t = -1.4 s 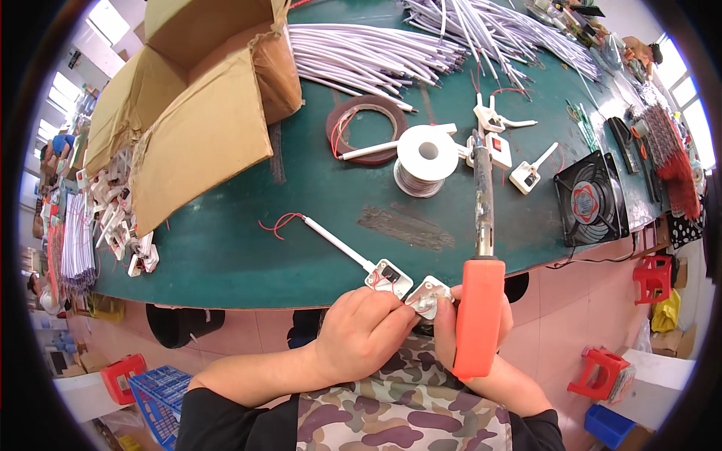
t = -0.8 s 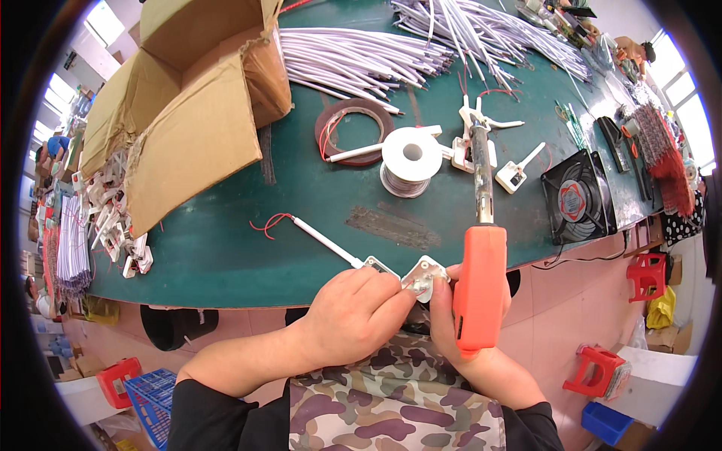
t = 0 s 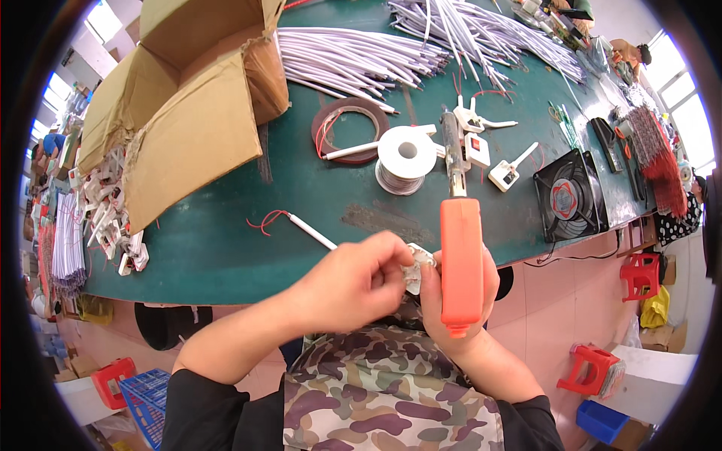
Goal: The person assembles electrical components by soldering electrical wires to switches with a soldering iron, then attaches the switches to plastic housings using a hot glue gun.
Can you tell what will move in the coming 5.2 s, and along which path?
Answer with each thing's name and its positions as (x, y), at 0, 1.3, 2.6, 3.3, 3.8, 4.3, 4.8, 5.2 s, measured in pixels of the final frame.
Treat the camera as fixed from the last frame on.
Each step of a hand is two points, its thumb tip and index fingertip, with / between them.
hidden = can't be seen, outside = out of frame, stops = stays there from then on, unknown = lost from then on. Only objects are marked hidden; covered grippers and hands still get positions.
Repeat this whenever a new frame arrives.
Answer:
orange soldering gun: (460, 237) (555, 331) (560, 317) (560, 310) (529, 255) (466, 256) (586, 277) (580, 314)
white switch housing with tube and red wires: (322, 238) (319, 223) (377, 255) (376, 242) (369, 239) (369, 239) (372, 229) (332, 196)
white square plastic base plate: (417, 268) (427, 259) (412, 275) (412, 275) (412, 275) (407, 277) (404, 275) (413, 259)
left hand: (400, 285)/(401, 272) (413, 261)/(411, 255) (363, 272)/(373, 246) (360, 260)/(370, 240) (378, 300)/(379, 283) (397, 299)/(404, 281) (384, 284)/(386, 276) (392, 267)/(398, 262)
right hand: (432, 266)/(466, 246) (536, 376)/(538, 362) (545, 371)/(559, 310) (550, 356)/(542, 321) (516, 314)/(499, 259) (449, 314)/(443, 254) (581, 340)/(569, 275) (578, 364)/(566, 317)

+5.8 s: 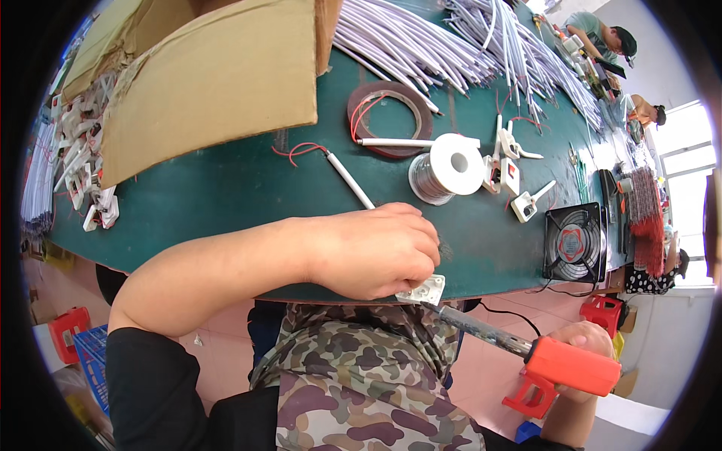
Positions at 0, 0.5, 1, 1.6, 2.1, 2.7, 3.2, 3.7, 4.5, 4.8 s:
orange soldering gun: (553, 361) (538, 382) (493, 389) (490, 397) (490, 398) (488, 395) (492, 393) (567, 388) (571, 330) (539, 285)
white switch housing with tube and red wires: (359, 192) (328, 166) (328, 166) (328, 166) (328, 166) (328, 166) (328, 166) (328, 166) (328, 166) (368, 225)
white square plastic base plate: (423, 290) (416, 297) (402, 296) (405, 296) (406, 297) (410, 295) (416, 292) (414, 283) stops
short red wire piece: hidden hidden hidden hidden hidden hidden hidden (438, 245) (250, 184) (250, 184)
left hand: (407, 286)/(409, 281) (398, 277)/(404, 275) (402, 267)/(401, 267) (405, 267)/(405, 270) (404, 268)/(404, 271) (406, 267)/(409, 270) (406, 266)/(407, 266) (421, 246)/(426, 233) (346, 238)/(345, 213) (367, 227)/(353, 201)
right hand: (547, 366)/(560, 335) (541, 382)/(558, 358) (502, 401)/(527, 368) (499, 396)/(512, 382) (501, 394)/(510, 385) (501, 393)/(506, 384) (504, 394)/(513, 380) (556, 402)/(569, 379) (553, 364)/(538, 320) (526, 335)/(503, 295)

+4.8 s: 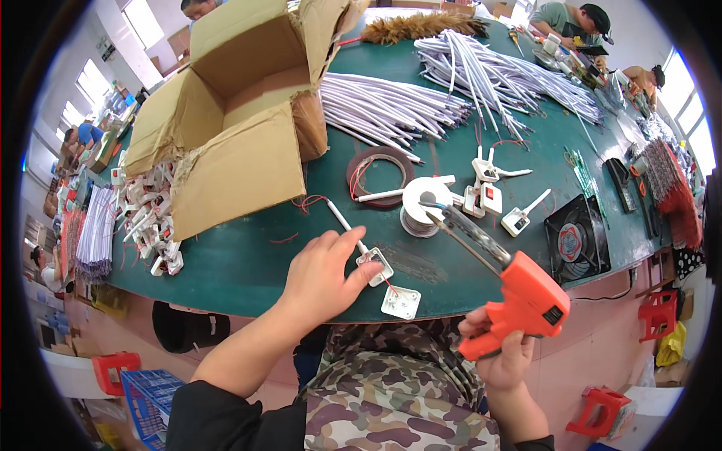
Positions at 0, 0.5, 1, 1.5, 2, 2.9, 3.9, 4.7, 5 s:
orange soldering gun: (526, 288) (537, 286) (562, 303) (567, 301) (570, 291) (541, 184) (484, 163) (567, 200) (566, 237)
white switch housing with tube and red wires: (371, 260) (377, 264) (361, 278) (395, 235) (407, 233) (417, 238) (403, 219) (399, 227) (401, 228)
white square plastic base plate: (400, 302) (384, 316) (376, 297) (411, 197) (422, 193) (425, 201) (424, 200) (422, 209) (424, 210)
left hand: (371, 262)/(360, 244) (377, 247)/(375, 233) (368, 313)/(385, 286) (409, 177)/(405, 172) (412, 179)/(411, 184) (403, 188)/(391, 182) (412, 198)/(408, 193) stops
right hand: (518, 336)/(495, 303) (527, 332)/(509, 300) (548, 349)/(527, 313) (553, 345)/(531, 310) (557, 333)/(536, 301) (539, 233)/(512, 200) (474, 208)/(460, 177) (557, 250)/(538, 198) (553, 290)/(557, 235)

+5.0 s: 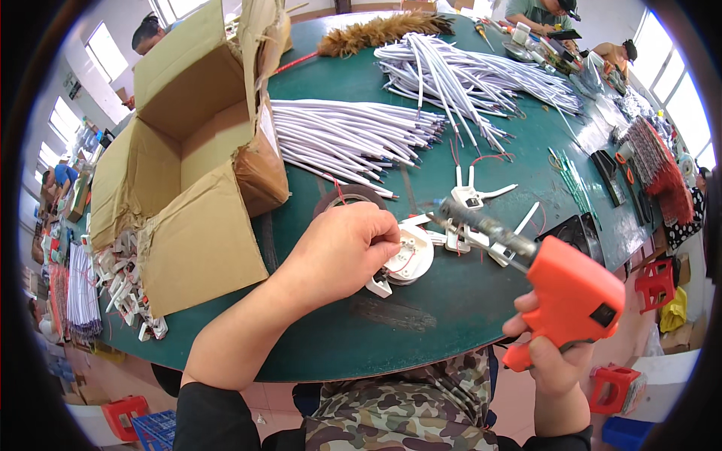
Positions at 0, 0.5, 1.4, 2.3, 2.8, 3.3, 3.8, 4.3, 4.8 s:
orange soldering gun: (562, 284) (509, 309) (505, 303) (501, 302) (500, 304) (585, 317) (599, 331) stops
right hand: (547, 345)/(551, 280) (488, 361)/(506, 322) (501, 352)/(506, 321) (495, 355)/(510, 306) (492, 356)/(510, 304) (556, 370)/(573, 318) (578, 374)/(589, 325) (582, 374)/(595, 323) (584, 375)/(595, 325)

